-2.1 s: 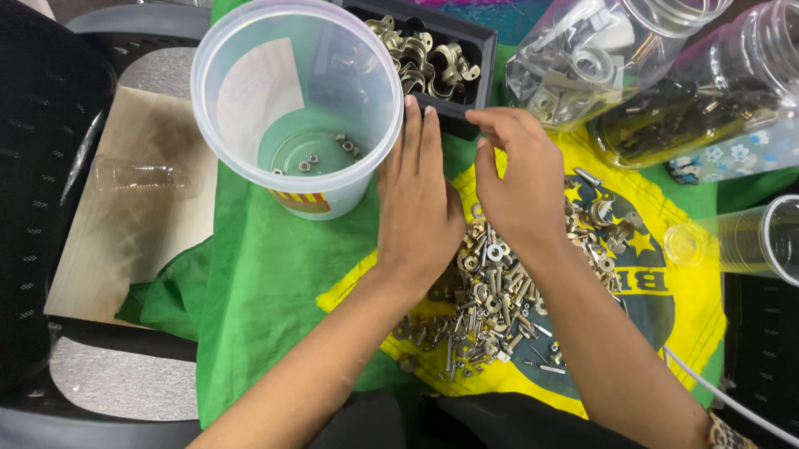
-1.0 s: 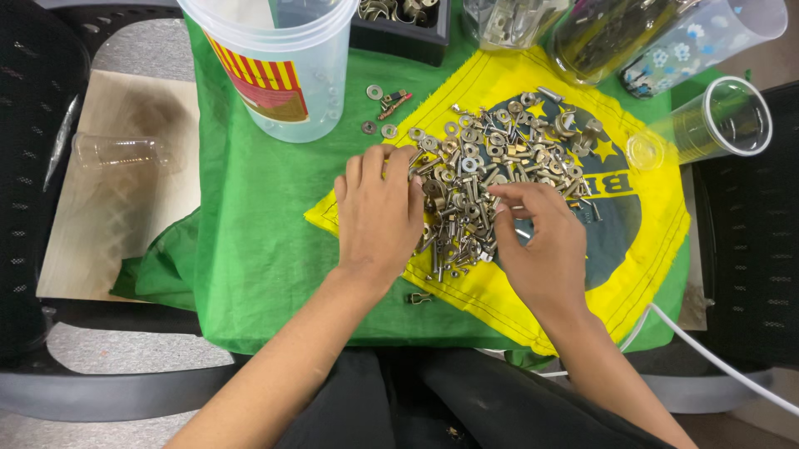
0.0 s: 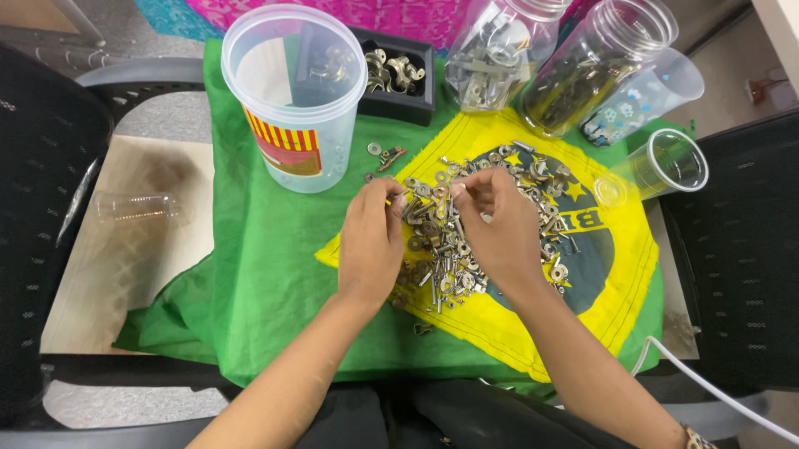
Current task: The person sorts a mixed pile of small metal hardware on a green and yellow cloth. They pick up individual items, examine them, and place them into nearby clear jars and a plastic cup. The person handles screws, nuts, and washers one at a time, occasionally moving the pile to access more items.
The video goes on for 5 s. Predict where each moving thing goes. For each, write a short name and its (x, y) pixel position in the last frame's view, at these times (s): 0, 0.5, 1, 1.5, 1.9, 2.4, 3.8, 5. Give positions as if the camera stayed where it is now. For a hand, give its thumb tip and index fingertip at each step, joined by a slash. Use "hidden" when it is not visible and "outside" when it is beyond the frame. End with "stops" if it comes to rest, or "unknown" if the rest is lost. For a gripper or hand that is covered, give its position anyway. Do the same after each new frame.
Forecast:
small bunch of metal screws: (402, 200) (409, 221) (407, 222) (476, 233) (518, 222) (525, 221) hidden hidden
small bunch of metal screws: (454, 185) (451, 207) (467, 229) (519, 231) (527, 221) (532, 220) (649, 216) hidden
left hand: (401, 200)/(395, 188) (415, 221)/(400, 225) (385, 244)/(419, 181) (487, 242)/(469, 233) (516, 229)/(504, 230) (511, 222)/(525, 214) (667, 218)/(679, 201) (673, 125)/(651, 125)
right hand: (456, 191)/(469, 187) (467, 215)/(459, 204) (467, 222)/(455, 196) (509, 245)/(518, 234) (542, 232)/(526, 228) (553, 227)/(523, 211) (657, 224)/(644, 210) (701, 132)/(687, 139)

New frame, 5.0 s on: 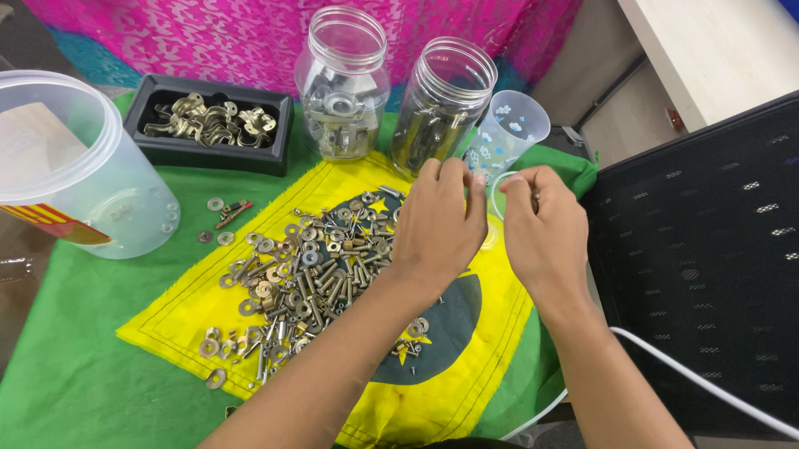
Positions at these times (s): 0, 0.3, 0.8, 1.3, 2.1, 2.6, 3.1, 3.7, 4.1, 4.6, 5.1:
clear plastic cup: (498, 206) (505, 197) (501, 209) (500, 167) (499, 142) (501, 142) (508, 147) stops
frosted cup with blue flowers: (504, 135) (504, 135) (504, 146) (552, 230) (511, 200) stops
small bunch of metal screws: hidden hidden hidden hidden hidden hidden hidden (442, 257) (524, 181) (528, 191) hidden
small bunch of metal screws: hidden hidden hidden (611, 251) (591, 246) (578, 243) (524, 247) (461, 253) (541, 200) (536, 195) hidden
left hand: (481, 180)/(465, 180) (510, 202)/(469, 202) (482, 200)/(469, 219) (491, 162)/(475, 190) (501, 133)/(481, 169) (501, 130)/(478, 171) (412, 239)/(415, 230) (442, 265)/(438, 250) (520, 194)/(513, 176) (526, 194)/(526, 183) (437, 266)/(432, 255)
right hand: (516, 184)/(511, 191) (512, 158)/(531, 144) (515, 144)/(520, 141) (568, 235)/(576, 230) (519, 226)/(521, 219) (530, 220)/(543, 206) (471, 275)/(461, 266) (465, 263)/(458, 247) (547, 202)/(553, 184) (537, 207)/(549, 187) (484, 248)/(493, 238)

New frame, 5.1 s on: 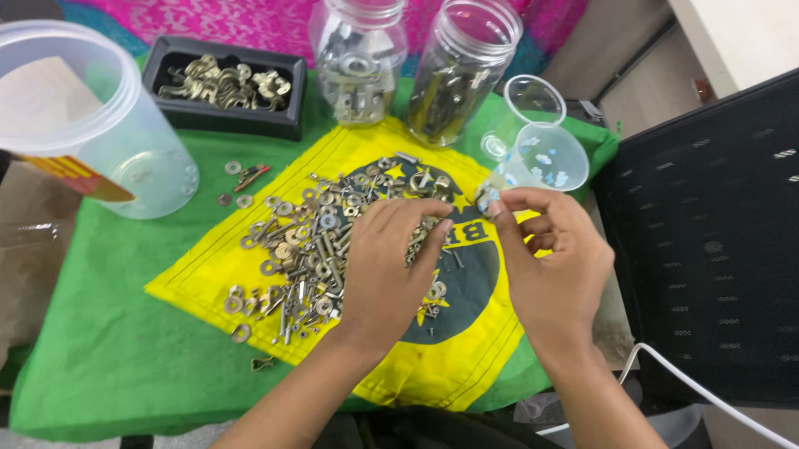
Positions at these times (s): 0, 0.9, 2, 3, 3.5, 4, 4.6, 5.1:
few silver bolts: hidden hidden hidden (242, 247) (263, 251) (260, 234) (310, 232) (324, 225)
few silver bolts: hidden hidden (319, 247) (304, 273) (309, 244) (342, 256) (342, 244) (362, 224)
left hand: (449, 226)/(445, 215) (278, 268)/(267, 247) (298, 254)/(301, 237) (246, 259)/(255, 236) (273, 265)/(257, 250) (270, 245)/(283, 211) (305, 238)/(319, 250) (327, 230)/(309, 256)
right hand: (497, 210)/(506, 200) (315, 263)/(323, 246) (315, 261)/(309, 239) (301, 267)/(307, 243) (308, 259)/(320, 237) (346, 245)/(327, 218) (327, 251)/(340, 245) (374, 225)/(357, 243)

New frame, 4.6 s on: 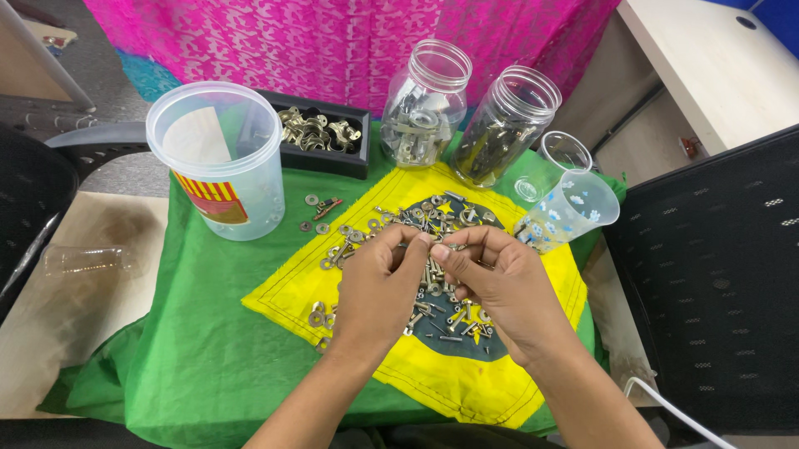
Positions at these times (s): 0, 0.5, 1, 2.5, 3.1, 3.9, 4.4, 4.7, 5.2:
few silver bolts: (424, 238) (443, 231) (453, 241) (578, 194) hidden hidden hidden hidden hidden
few silver bolts: (449, 248) (464, 233) (459, 244) (585, 192) hidden hidden hidden hidden hidden
left hand: (423, 242)/(428, 254) (449, 234)/(426, 256) (457, 250)/(454, 230) (577, 190)/(581, 189) (590, 196)/(592, 194) (380, 306)/(381, 296) (352, 287)/(352, 274) (357, 271)/(356, 257) (391, 272)/(398, 263)
right hand: (441, 253)/(443, 250) (475, 233)/(458, 249) (467, 250)/(458, 243) (586, 207)/(592, 193) (594, 208)/(600, 201) (418, 317)/(415, 305) (401, 292)/(403, 282) (412, 281)/(415, 266) (406, 285)/(410, 262)

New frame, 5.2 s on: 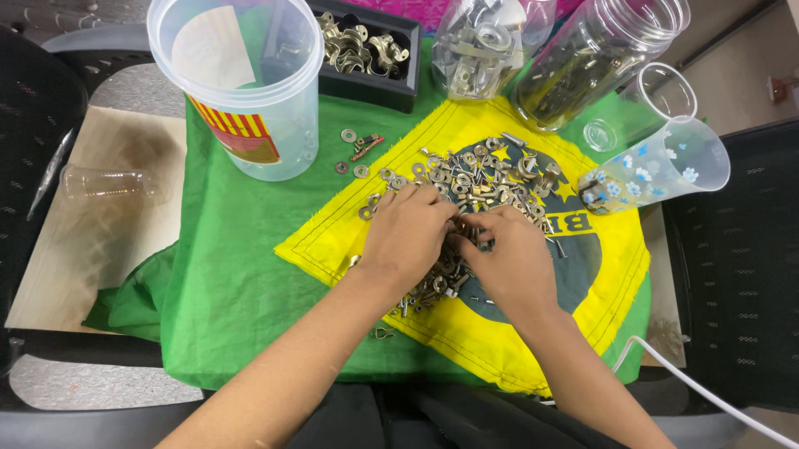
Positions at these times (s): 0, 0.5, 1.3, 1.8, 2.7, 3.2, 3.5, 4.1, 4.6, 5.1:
several short steel screws: hidden hidden (477, 201) (449, 206) (456, 213) (440, 195) (431, 192) (452, 191) (463, 203) (457, 211)
several short steel screws: (472, 229) (464, 225) (489, 202) (484, 228) (481, 222) (485, 215) (493, 213) (513, 221) (501, 217) (486, 230)
left hand: (444, 227)/(452, 218) (443, 222)/(451, 220) (472, 203)/(472, 199) (439, 216)/(456, 181) (464, 223)/(466, 200) (443, 206)/(446, 198) (432, 199)/(436, 198) (452, 201)/(451, 197) (462, 211)/(454, 212) (442, 203)/(458, 185)
right hand: (460, 243)/(465, 217) (469, 230)/(464, 224) (505, 204)/(486, 198) (478, 236)/(463, 206) (468, 236)/(470, 226) (491, 221)/(474, 203) (494, 218)/(476, 215) (503, 210)/(481, 219) (487, 219)/(482, 211) (496, 216)/(470, 211)

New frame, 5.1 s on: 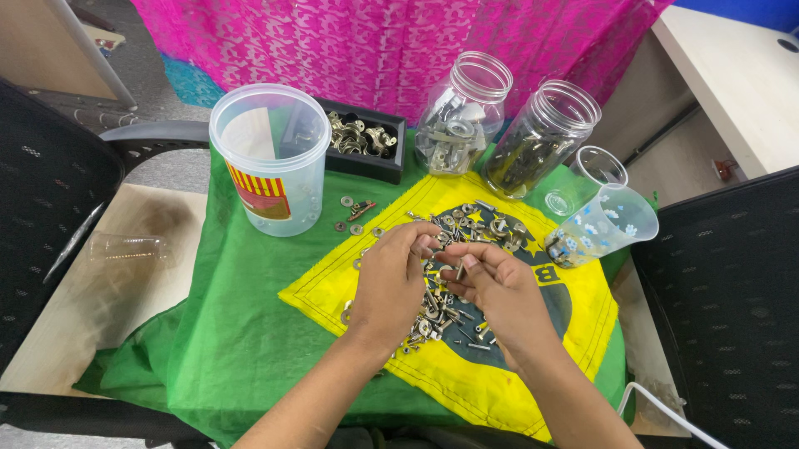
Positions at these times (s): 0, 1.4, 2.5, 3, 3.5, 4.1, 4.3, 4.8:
several short steel screws: (433, 249) (613, 236) (621, 215) hidden hidden hidden hidden hidden
several short steel screws: (459, 268) (610, 246) (632, 222) hidden hidden hidden hidden hidden
left hand: (421, 243)/(433, 230) (613, 242)/(612, 229) (620, 218)/(625, 202) (568, 265)/(576, 248) (480, 304)/(481, 293) (469, 260)/(470, 249) (473, 245)/(472, 232) (469, 231)/(469, 223)
right hand: (466, 256)/(447, 254) (617, 254)/(617, 240) (628, 226)/(632, 211) (585, 266)/(590, 250) (504, 308)/(501, 295) (501, 261)/(501, 252) (498, 248)/(498, 239) (481, 243)/(481, 232)

